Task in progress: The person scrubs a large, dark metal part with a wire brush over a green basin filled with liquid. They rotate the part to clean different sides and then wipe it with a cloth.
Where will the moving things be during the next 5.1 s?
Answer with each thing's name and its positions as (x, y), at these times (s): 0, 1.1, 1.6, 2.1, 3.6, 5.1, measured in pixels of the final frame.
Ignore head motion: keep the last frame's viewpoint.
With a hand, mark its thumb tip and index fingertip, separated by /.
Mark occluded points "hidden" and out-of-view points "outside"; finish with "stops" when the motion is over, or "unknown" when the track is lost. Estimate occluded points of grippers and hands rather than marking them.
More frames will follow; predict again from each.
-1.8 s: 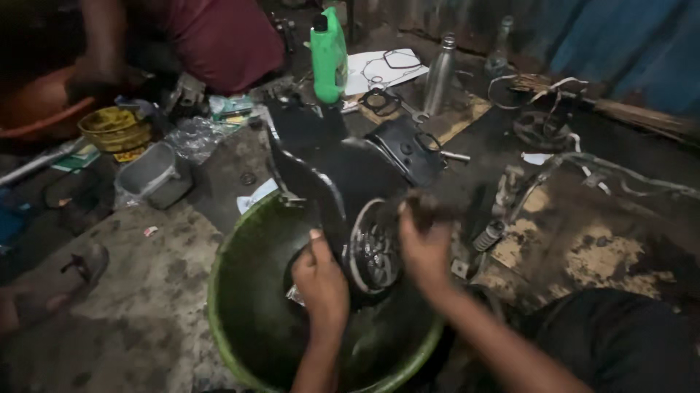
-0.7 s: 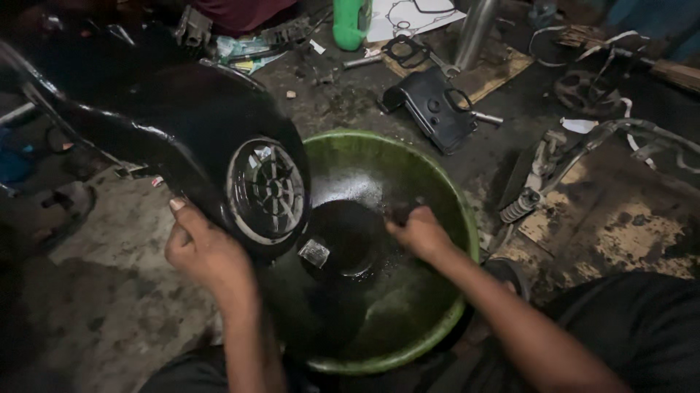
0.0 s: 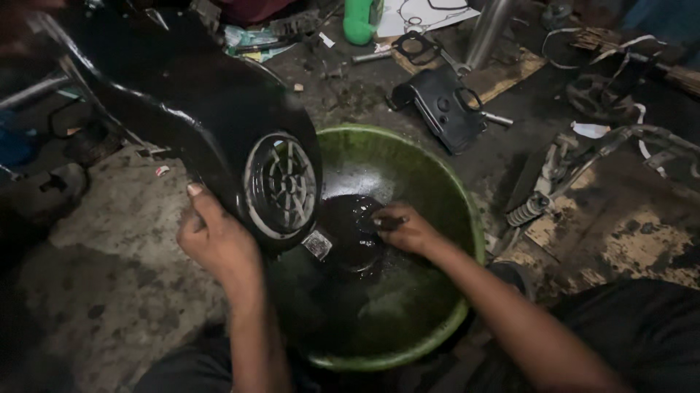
black metal fan cover with round grille: (202, 126) (190, 126) (189, 126) (223, 133) (294, 130) (294, 136)
dark-handled cleaning brush: (385, 223) (418, 172) (401, 177) (413, 165) (375, 244) (399, 185)
left hand: (194, 187)/(229, 215) (176, 191)/(224, 199) (173, 195)/(225, 202) (197, 188)/(234, 209) (268, 171)/(283, 213) (268, 181)/(290, 218)
right hand: (379, 232)/(372, 216) (397, 185)/(408, 170) (397, 190)/(395, 174) (398, 175)/(388, 169) (355, 215)/(358, 195) (391, 182)/(390, 178)

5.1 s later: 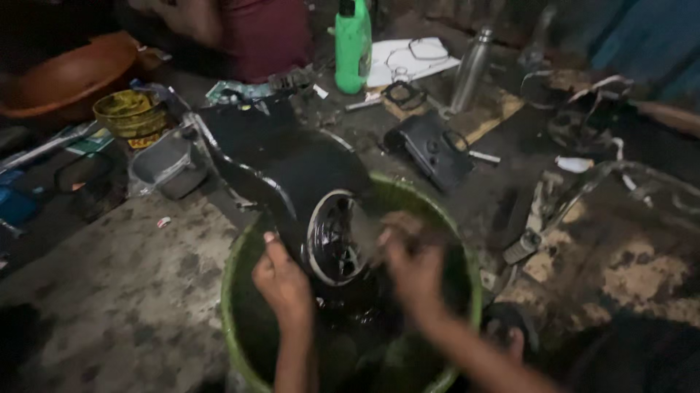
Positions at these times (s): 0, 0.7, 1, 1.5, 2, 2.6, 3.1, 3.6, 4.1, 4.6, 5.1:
black metal fan cover with round grille: (293, 191) (301, 180) (308, 185) (297, 178) (265, 189) (280, 185) (278, 178) (298, 180) (308, 182) (293, 184) (286, 184)
dark-handled cleaning brush: (396, 235) (388, 259) (393, 256) (379, 242) (376, 264) (365, 290) (406, 229) (400, 223) (407, 230) (374, 254) (384, 245)
left hand: (269, 235)/(291, 270) (285, 232)/(308, 250) (294, 230)/(313, 249) (279, 232)/(298, 263) (249, 230)/(276, 259) (254, 231)/(277, 263) (254, 233)/(274, 262) (261, 233)/(274, 265) (266, 233)/(277, 264) (259, 231)/(276, 256) (257, 231)/(277, 257)
right hand: (388, 232)/(386, 228) (372, 259)/(372, 249) (377, 252)/(378, 243) (368, 244)/(367, 228) (374, 266)/(354, 245) (362, 267)/(344, 252) (385, 232)/(383, 220) (390, 224)/(392, 217) (385, 227)/(385, 216) (365, 251)/(374, 252) (365, 258)/(362, 254)

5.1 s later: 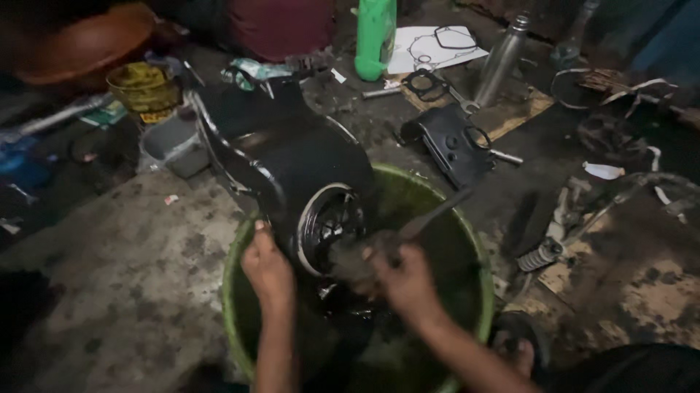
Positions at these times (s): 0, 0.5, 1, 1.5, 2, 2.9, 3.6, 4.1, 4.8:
black metal fan cover with round grille: (293, 175) (331, 182) (322, 177) (316, 176) (314, 185) (329, 207) (306, 224) (283, 217) (203, 226)
dark-handled cleaning brush: (394, 242) (398, 232) (427, 213) (406, 237) (395, 253) (464, 250) (446, 273) (490, 238) (404, 252)
left hand: (261, 223)/(282, 251) (288, 217)/(299, 254) (285, 224)/(299, 256) (280, 225)/(305, 237) (272, 234)/(298, 229) (281, 268)/(304, 304) (274, 286)/(292, 318) (257, 282)/(279, 313) (175, 293)/(210, 291)
right hand: (372, 255)/(370, 251) (389, 235)/(394, 236) (412, 213)/(413, 216) (386, 244)/(384, 244) (382, 251)/(384, 255) (442, 253)/(443, 248) (420, 280)/(422, 279) (486, 232)/(482, 240) (410, 270)/(417, 237)

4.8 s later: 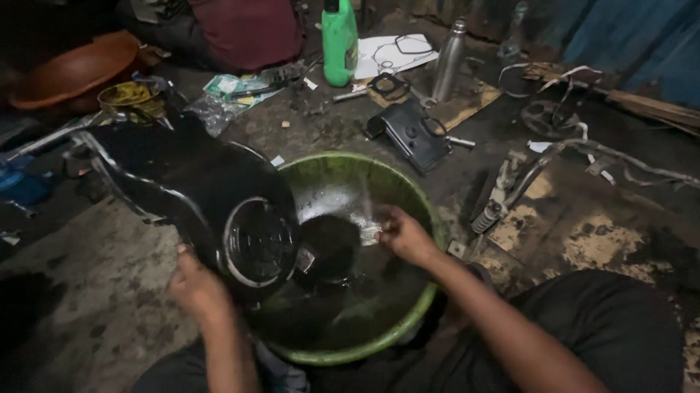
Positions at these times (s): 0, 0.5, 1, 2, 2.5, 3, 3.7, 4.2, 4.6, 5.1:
black metal fan cover with round grille: (202, 196) (173, 205) (152, 216) (309, 199) (348, 196) (342, 182) (372, 210) (344, 221) (342, 203) (342, 215)
dark-handled cleaning brush: (370, 221) (340, 268) (340, 268) hidden hidden hidden hidden hidden hidden hidden
grey cloth rag: (280, 369) (280, 369) (280, 369) (451, 157) (417, 144) (385, 145) (429, 205) (385, 227) (408, 188) (417, 196)
left hand: (182, 247)/(210, 250) (153, 269)/(180, 254) (123, 284)/(162, 275) (240, 250)/(265, 257) (299, 246)/(300, 276) (312, 241)/(315, 263) (333, 250)/(325, 268) (355, 284)/(332, 264) (355, 262)/(329, 274) (352, 262)/(324, 276)
right hand: (376, 236)/(382, 210) (389, 217)/(380, 215) (326, 354)/(320, 324) (448, 172)/(456, 155) (420, 173)/(413, 144) (382, 199)/(384, 179) (439, 242)/(432, 209) (388, 263)/(383, 232) (399, 244)/(400, 237) (407, 240)/(404, 237)

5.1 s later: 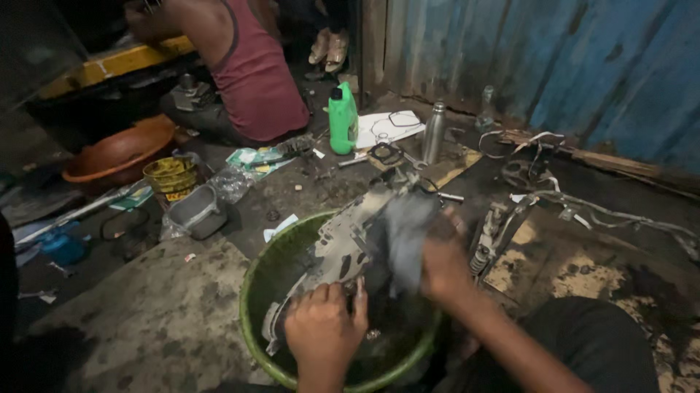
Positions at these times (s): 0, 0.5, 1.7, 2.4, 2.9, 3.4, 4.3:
black metal fan cover with round grille: (350, 251) (360, 236) (333, 257) (344, 226) (359, 251) (360, 249) (355, 245)
grey cloth rag: (407, 235) (416, 270) (353, 179) (362, 233) (464, 240) (417, 273) (374, 201)
left hand: (360, 288)/(338, 300) (329, 267)/(321, 284) (297, 284)/(309, 300) (302, 291)/(309, 292) (295, 292)/(303, 286) (302, 295)/(306, 285) (317, 287)/(327, 293)
right hand: (402, 271)/(400, 269) (414, 298)/(415, 274) (340, 230)/(337, 216) (380, 261)/(380, 254) (499, 213)/(492, 206) (430, 293)/(422, 284) (369, 225)/(367, 196)

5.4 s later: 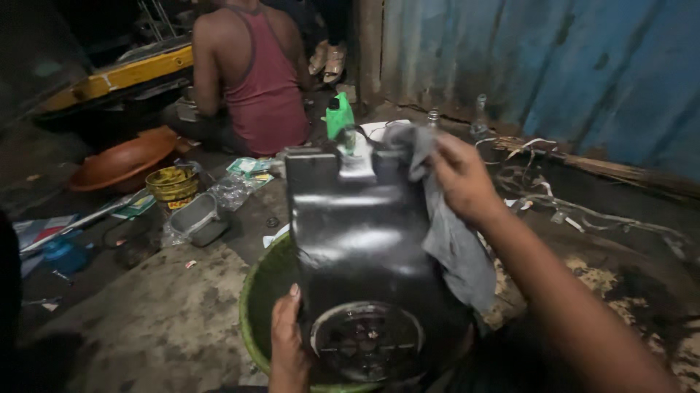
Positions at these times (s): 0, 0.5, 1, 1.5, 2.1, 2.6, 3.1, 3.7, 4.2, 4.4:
black metal fan cover with round grille: (372, 262) (372, 245) (335, 239) (374, 273) (341, 235) (349, 228) (327, 241) (382, 241) (367, 240) (343, 273)
grey cloth rag: (448, 224) (452, 235) (423, 292) (379, 241) (413, 348) (408, 318) (382, 304) (433, 279) (459, 179) (412, 228)
left hand: (292, 293)/(310, 291) (295, 283)/(314, 287) (275, 281)/(296, 270) (315, 283)/(328, 297) (284, 288)/(309, 276) (329, 281)/(354, 274) (339, 281)/(367, 285) (399, 294)/(397, 298) (302, 253)/(331, 255) (279, 285)/(304, 277)
right hand: (423, 153)/(407, 140) (460, 218)/(449, 169) (432, 288)/(445, 243) (335, 240)/(308, 214) (373, 384)/(353, 358) (341, 296)/(334, 254) (385, 329)/(370, 298) (346, 193)/(326, 158) (517, 128)/(508, 125) (439, 213)/(436, 207)

